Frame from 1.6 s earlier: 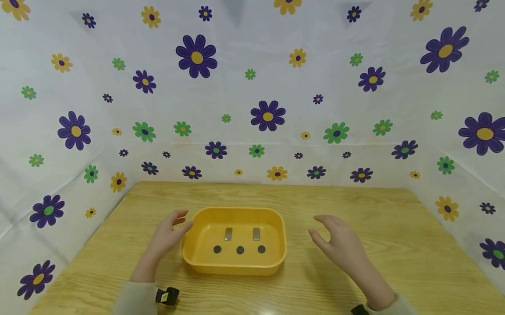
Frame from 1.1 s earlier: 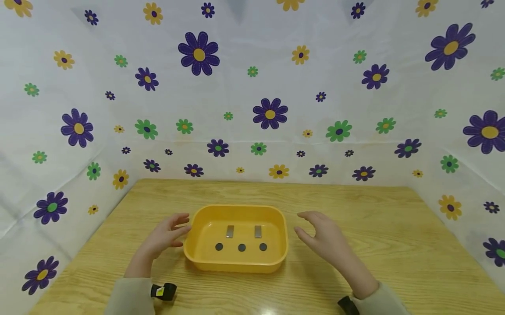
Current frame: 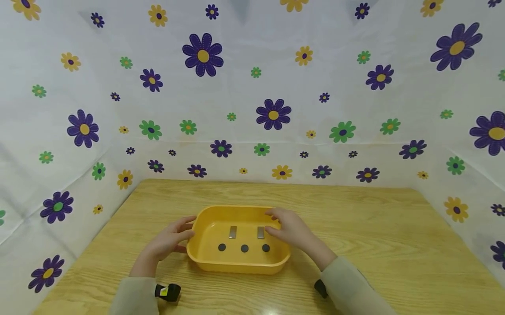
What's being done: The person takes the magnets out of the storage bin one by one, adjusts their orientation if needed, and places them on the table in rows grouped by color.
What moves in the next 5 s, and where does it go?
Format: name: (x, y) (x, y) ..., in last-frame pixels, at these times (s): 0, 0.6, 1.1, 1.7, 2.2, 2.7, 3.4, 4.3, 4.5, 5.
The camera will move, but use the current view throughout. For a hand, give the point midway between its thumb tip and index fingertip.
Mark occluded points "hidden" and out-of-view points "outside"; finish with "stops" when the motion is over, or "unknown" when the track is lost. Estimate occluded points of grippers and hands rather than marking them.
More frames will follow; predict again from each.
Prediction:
silver rectangular magnet: (260, 233) (260, 233) (260, 233) (260, 232) (259, 232) (259, 232) (258, 232) (258, 233) (257, 231) (252, 225)
right hand: (266, 220) (258, 221) (259, 227) (259, 231) (260, 232) (258, 232) (259, 231) (262, 235) (261, 232) (253, 222)

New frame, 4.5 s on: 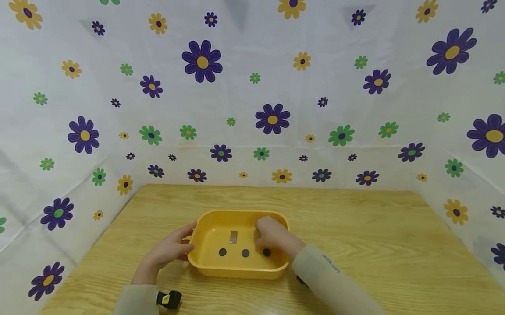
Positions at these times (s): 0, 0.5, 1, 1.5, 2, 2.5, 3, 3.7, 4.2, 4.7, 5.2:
silver rectangular magnet: (257, 234) (253, 229) (258, 225) (271, 222) (289, 220) (306, 220) (309, 224) (305, 228) (303, 230) (306, 230) (308, 230)
right hand: (261, 235) (253, 226) (258, 222) (270, 220) (288, 217) (304, 217) (308, 221) (303, 225) (301, 227) (305, 229) (305, 230)

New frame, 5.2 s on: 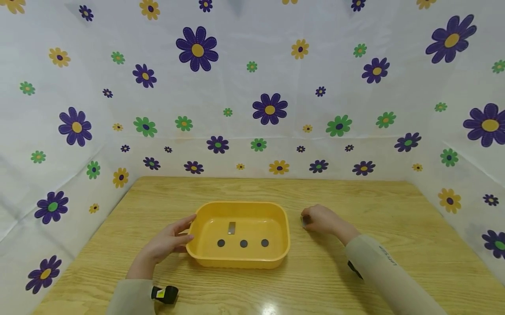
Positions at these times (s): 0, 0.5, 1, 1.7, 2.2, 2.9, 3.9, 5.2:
right hand: (303, 221) (304, 223) (303, 221) (304, 222) (305, 224) (302, 216) (289, 212) (258, 215)

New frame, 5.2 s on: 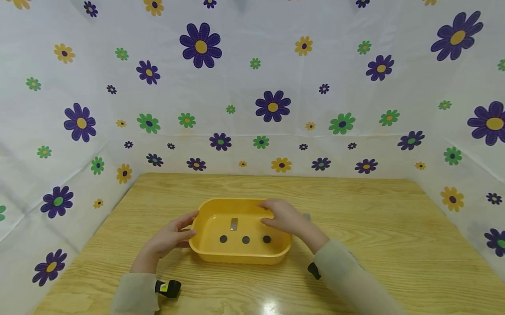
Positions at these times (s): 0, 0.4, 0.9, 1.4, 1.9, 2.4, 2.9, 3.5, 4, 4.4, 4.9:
right hand: (261, 212) (253, 212) (245, 215) (241, 216) (239, 218) (235, 220) (233, 225) (233, 225) (234, 227) (239, 227) (241, 225)

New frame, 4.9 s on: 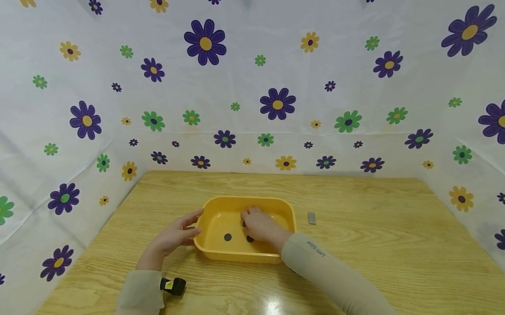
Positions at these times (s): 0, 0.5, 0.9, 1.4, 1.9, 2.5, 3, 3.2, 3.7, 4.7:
right hand: (245, 224) (246, 222) (246, 221) (246, 223) (245, 224) (247, 223) (250, 226) (250, 227) (252, 227) (250, 214)

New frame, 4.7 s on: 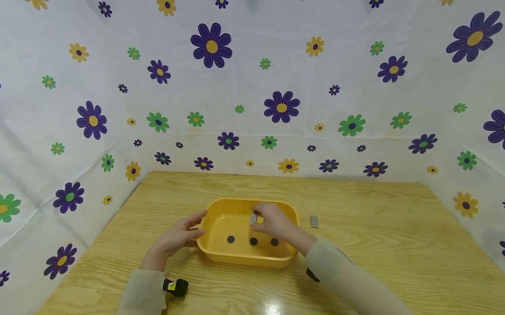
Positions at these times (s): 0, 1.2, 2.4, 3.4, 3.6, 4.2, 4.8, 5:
silver rectangular magnet: (253, 219) (284, 216) (323, 217) (344, 219) (346, 219) stops
right hand: (252, 216) (282, 214) (319, 213) (340, 216) (342, 216) stops

